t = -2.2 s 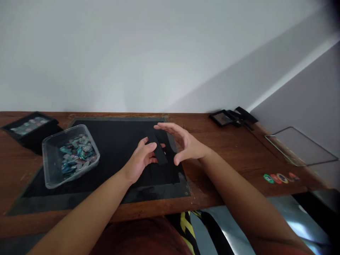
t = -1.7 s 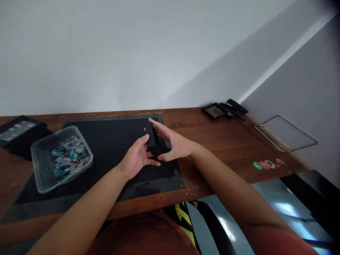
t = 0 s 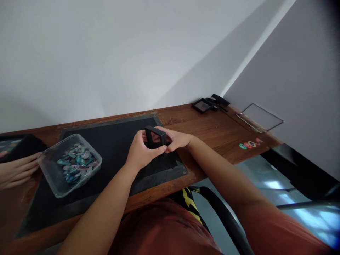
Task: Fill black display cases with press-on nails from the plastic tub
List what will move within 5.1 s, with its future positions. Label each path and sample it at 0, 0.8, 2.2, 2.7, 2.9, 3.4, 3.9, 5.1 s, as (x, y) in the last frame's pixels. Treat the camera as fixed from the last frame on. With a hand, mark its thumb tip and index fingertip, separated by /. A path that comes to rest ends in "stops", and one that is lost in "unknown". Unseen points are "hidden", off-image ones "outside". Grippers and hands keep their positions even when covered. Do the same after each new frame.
black hinged display case: (156, 137) (165, 136) (157, 136) stops
small bunch of press-on nails: hidden hidden hidden (76, 151) (70, 146) (128, 129) (156, 133) (154, 135)
left hand: (164, 146)/(151, 136) (163, 154)/(154, 130) (86, 159)/(78, 151) (76, 152)/(76, 153) (76, 149)/(71, 148) (132, 132)/(124, 130) (161, 135)/(155, 136) (158, 135)/(151, 133)
right hand: (165, 153)/(150, 134) (176, 120)/(158, 128) (162, 126)/(161, 117) (164, 122)/(164, 114) (165, 121)/(164, 114) (167, 121)/(166, 112) (167, 124)/(165, 117) (162, 130)/(161, 133)

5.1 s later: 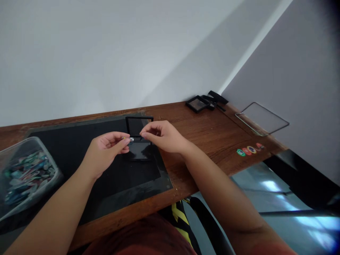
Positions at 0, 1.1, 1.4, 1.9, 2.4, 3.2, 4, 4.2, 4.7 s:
small bunch of press-on nails: (131, 140) (135, 144) (136, 143) (132, 143) (133, 143) (133, 146) (125, 150) stops
left hand: (134, 141)/(130, 137) (137, 143)/(134, 138) (136, 145)/(132, 138) (132, 142)/(129, 138) (132, 143)/(130, 139) (132, 141)/(128, 132) (120, 141)/(122, 131) (131, 145)/(133, 140) (131, 146)/(134, 140)
right hand: (141, 134)/(141, 137) (134, 143)/(137, 144) (137, 144)/(143, 145) (145, 140)/(151, 143) (147, 139)/(154, 143) (152, 142)/(153, 138) (145, 148)/(145, 143) (141, 149)/(141, 145) (137, 149)/(135, 146)

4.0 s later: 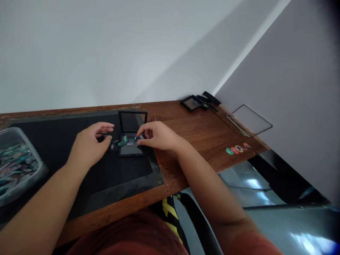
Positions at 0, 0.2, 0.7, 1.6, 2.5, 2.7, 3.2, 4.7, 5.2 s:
left hand: (113, 136)/(115, 126) (124, 141)/(126, 136) (124, 141)/(127, 136) (112, 137)/(113, 133) (114, 139)/(113, 131) (124, 142)/(126, 135) (129, 142)/(130, 140) (123, 136)/(122, 131) (114, 139)/(121, 131)
right hand: (138, 144)/(139, 139) (134, 145)/(134, 141) (131, 145)/(128, 142) (132, 144)/(130, 142) (140, 133)/(140, 134) (146, 126)/(148, 127) (144, 135)/(140, 136) (137, 137)/(132, 138) (133, 142)/(131, 142)

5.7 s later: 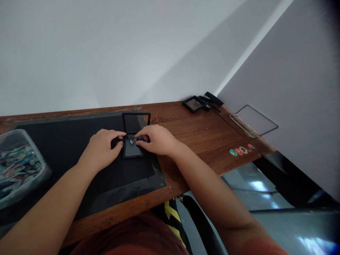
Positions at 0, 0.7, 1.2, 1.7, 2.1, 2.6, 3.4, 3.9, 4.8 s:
left hand: (121, 141)/(126, 135) (121, 140)/(123, 140) (125, 138)/(126, 134) (127, 140)/(129, 137) stops
right hand: (138, 142)/(136, 138) (140, 133)/(139, 136) (141, 135)/(145, 139) (143, 137)/(144, 140) (144, 138)/(143, 141) (143, 138)/(142, 140) (143, 141)/(142, 143) (143, 144)/(140, 140) (140, 146)/(138, 141)

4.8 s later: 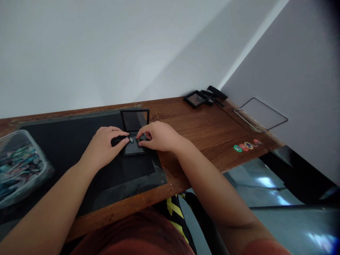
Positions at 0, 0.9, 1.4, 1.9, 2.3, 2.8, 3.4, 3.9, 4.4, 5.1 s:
left hand: (128, 138)/(129, 136) (128, 139)/(129, 136) (133, 142)/(131, 135) (130, 145)/(125, 134) (123, 141)/(123, 141) (121, 139)/(119, 140) (114, 131)/(110, 126) (116, 133)/(114, 128) (118, 134)/(115, 130) (113, 132)/(112, 130)
right hand: (140, 143)/(138, 139) (143, 140)/(143, 137) (139, 136)/(140, 134) (134, 140)/(138, 134) (140, 143)/(141, 137) (153, 135)/(149, 135) (146, 140)/(146, 133) (150, 138)/(147, 135) (155, 136)/(148, 135) (153, 136)/(154, 135)

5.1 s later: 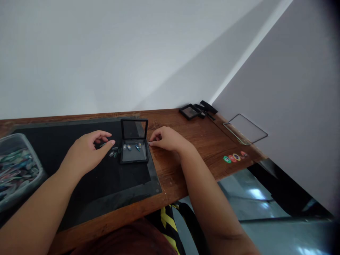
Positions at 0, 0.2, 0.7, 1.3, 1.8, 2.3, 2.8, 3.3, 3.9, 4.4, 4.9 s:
silver glitter press-on nail: (149, 143) (153, 147) (152, 146) (153, 144) (152, 143) (154, 143) (155, 144) (153, 142) (145, 135) (143, 144) (143, 143)
teal press-on nail: hidden (105, 144) (105, 144) (105, 144) (106, 144) (105, 147) (106, 138) (107, 136) (107, 136) (109, 137) (110, 138)
left hand: (112, 139)/(111, 136) (94, 127)/(102, 127) (94, 125)/(103, 129) (101, 141)/(103, 135) (105, 146)/(106, 144) (107, 147)/(103, 149) (106, 138)/(104, 142) (105, 134)/(104, 137) (106, 133)/(106, 138) (108, 135)/(107, 139) (109, 136)/(107, 140)
right hand: (150, 144)/(151, 143) (150, 143)/(155, 146) (151, 151)/(150, 146) (152, 149)/(154, 143) (152, 145)/(151, 143) (153, 144)/(150, 140) (154, 148)/(153, 142) (154, 143)/(153, 142) (149, 134)/(145, 135) (146, 142)/(143, 139) (146, 144)/(143, 144)

